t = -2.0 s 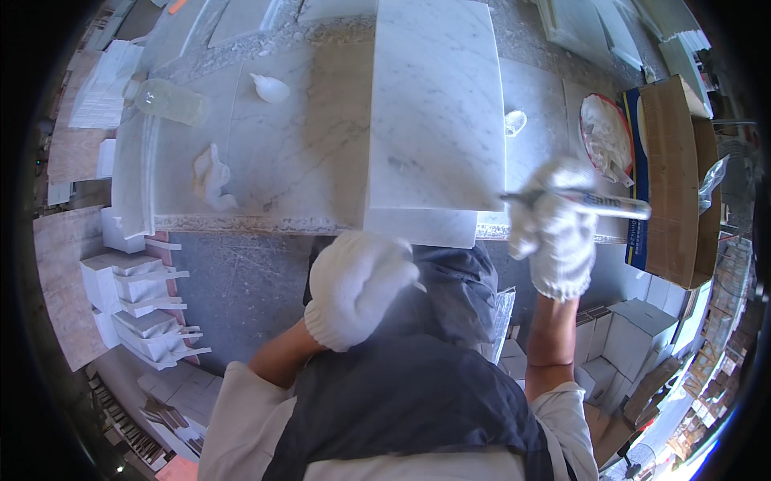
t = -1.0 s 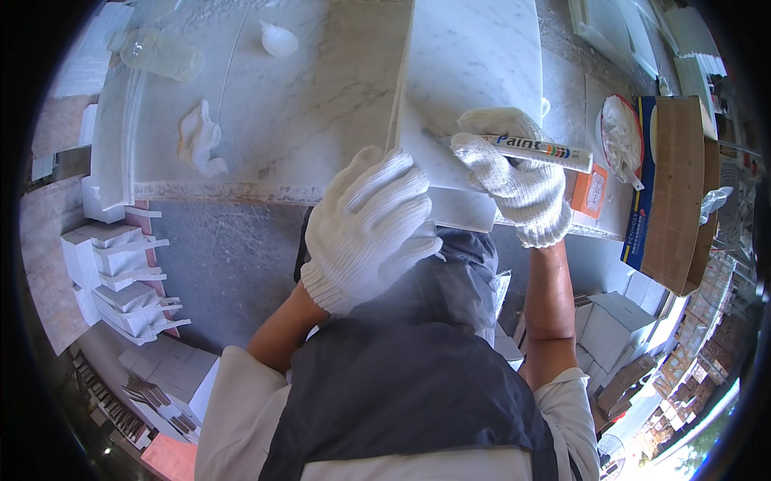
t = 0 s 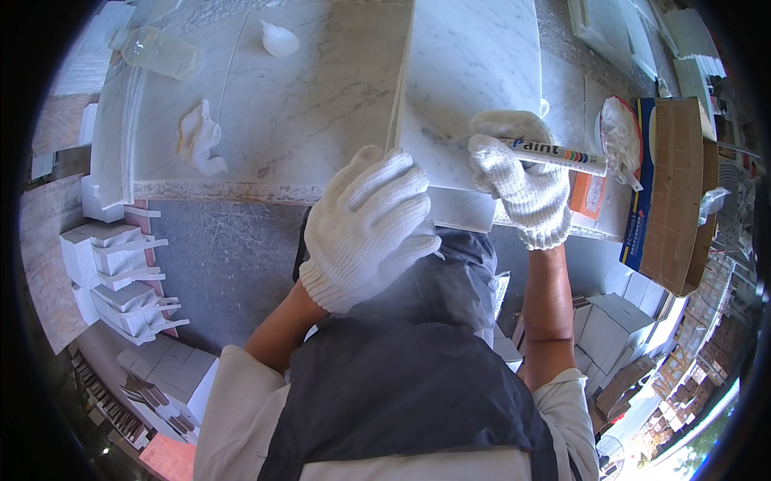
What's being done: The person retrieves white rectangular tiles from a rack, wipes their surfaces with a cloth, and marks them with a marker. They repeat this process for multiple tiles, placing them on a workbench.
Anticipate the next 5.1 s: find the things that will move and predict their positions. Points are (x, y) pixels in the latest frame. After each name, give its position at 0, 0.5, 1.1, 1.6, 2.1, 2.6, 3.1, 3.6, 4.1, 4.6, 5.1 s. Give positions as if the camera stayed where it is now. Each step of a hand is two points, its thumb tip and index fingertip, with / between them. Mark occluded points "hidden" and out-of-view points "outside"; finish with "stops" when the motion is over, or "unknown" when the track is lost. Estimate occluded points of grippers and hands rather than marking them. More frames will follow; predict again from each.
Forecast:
white paint marker: (537, 152) (588, 172) (596, 208) (594, 213) (566, 234) (541, 252) (532, 254) (581, 171) (547, 132) stops
left hand: (425, 238)/(423, 201) (432, 226)/(426, 191) (431, 207)/(421, 178) (428, 202)/(427, 169) (430, 227)/(432, 201) (451, 257)/(460, 224) (450, 265)/(471, 240) (497, 230)/(498, 192) (505, 396)/(490, 369) (505, 381)/(484, 358) (400, 141)/(370, 120)
right hand: (467, 151)/(472, 122) (592, 158)/(566, 131) (603, 202)/(580, 173) (611, 205)/(577, 175) (594, 226)/(547, 205) (528, 258)/(492, 228) (521, 248)/(489, 238) (559, 158)/(563, 167) (537, 163)/(561, 154) (553, 171)/(573, 164) (509, 172)/(541, 144)

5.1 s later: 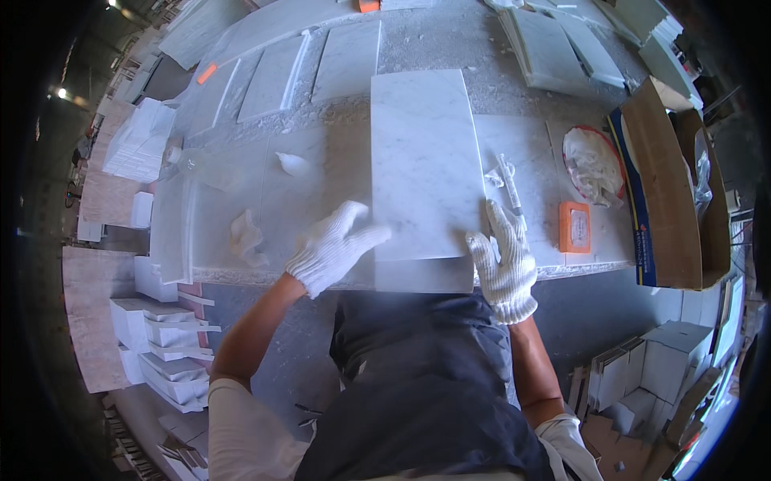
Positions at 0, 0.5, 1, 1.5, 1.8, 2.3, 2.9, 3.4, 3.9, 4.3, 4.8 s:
white rectangular marble tile: (426, 159) (400, 158) (388, 161) (332, 120) (287, 78) (263, 82) (271, 81) stops
left hand: (384, 230)/(365, 218) (372, 188)/(365, 190) (358, 166)/(372, 179) (307, 207)/(302, 192) (258, 236)/(249, 216) (257, 233)/(246, 220) (257, 234)/(246, 219) (257, 232)/(247, 220) (261, 231)/(248, 214) (254, 201)/(252, 196) (365, 196)/(364, 178)
right hand: (469, 235)/(495, 203) (437, 253)/(455, 229) (459, 195)/(509, 143) (371, 111)/(374, 114) (304, 63)/(307, 71) (276, 72)/(281, 76) (284, 79)/(309, 77) (317, 51)/(316, 37) (395, 191)/(379, 147) (401, 111)/(397, 82) (397, 274)/(376, 229)

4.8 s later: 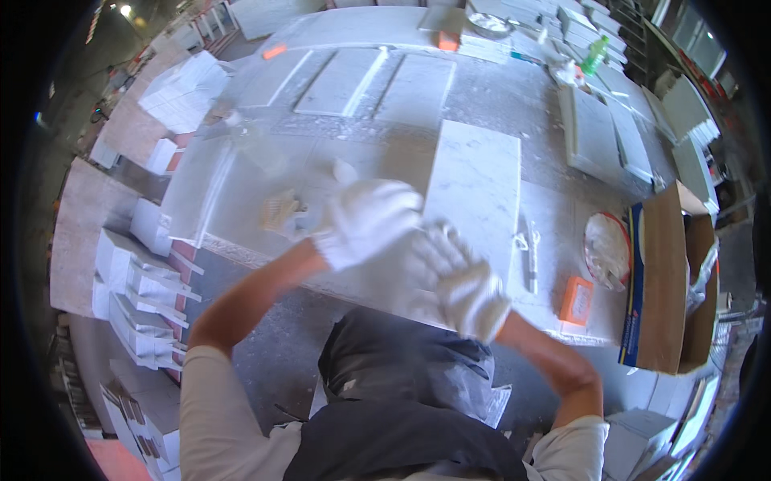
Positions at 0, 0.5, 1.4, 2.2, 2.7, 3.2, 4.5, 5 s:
left hand: (414, 225)/(417, 208) (509, 204)/(515, 173) (509, 305)/(530, 263) (366, 269)/(369, 257) (387, 263)/(394, 253) (392, 265)/(399, 257) (418, 207)/(426, 212) (406, 230)/(406, 233)
right hand: (417, 303)/(410, 257) (406, 339)/(407, 312) (476, 350)/(467, 344) (498, 293)/(517, 270) (514, 295)/(518, 275) (511, 302)/(515, 280) (512, 277)/(538, 244) (505, 230)/(487, 214)

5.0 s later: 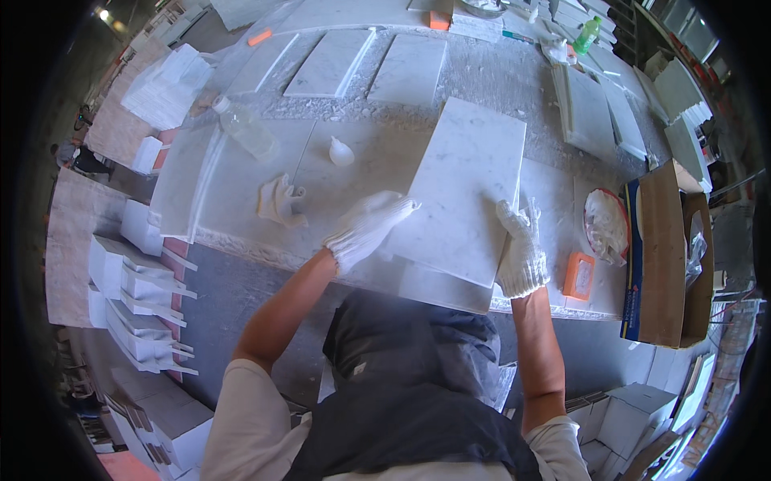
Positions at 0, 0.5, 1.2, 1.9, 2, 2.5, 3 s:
white rectangular marble tile: (463, 188) (467, 187) (466, 186) (465, 202) stops
left hand: (409, 210)/(408, 213) (439, 211)/(436, 175) (451, 276)/(454, 226) (456, 308)/(454, 270) (457, 308)/(452, 271) (454, 306)/(455, 270) (457, 313)/(461, 274)
right hand: (509, 207)/(489, 191) (503, 210)/(486, 197) (510, 209)/(486, 194) (500, 232)/(490, 220) (524, 235)/(517, 225) (540, 258)/(557, 243) (531, 255)/(550, 238)

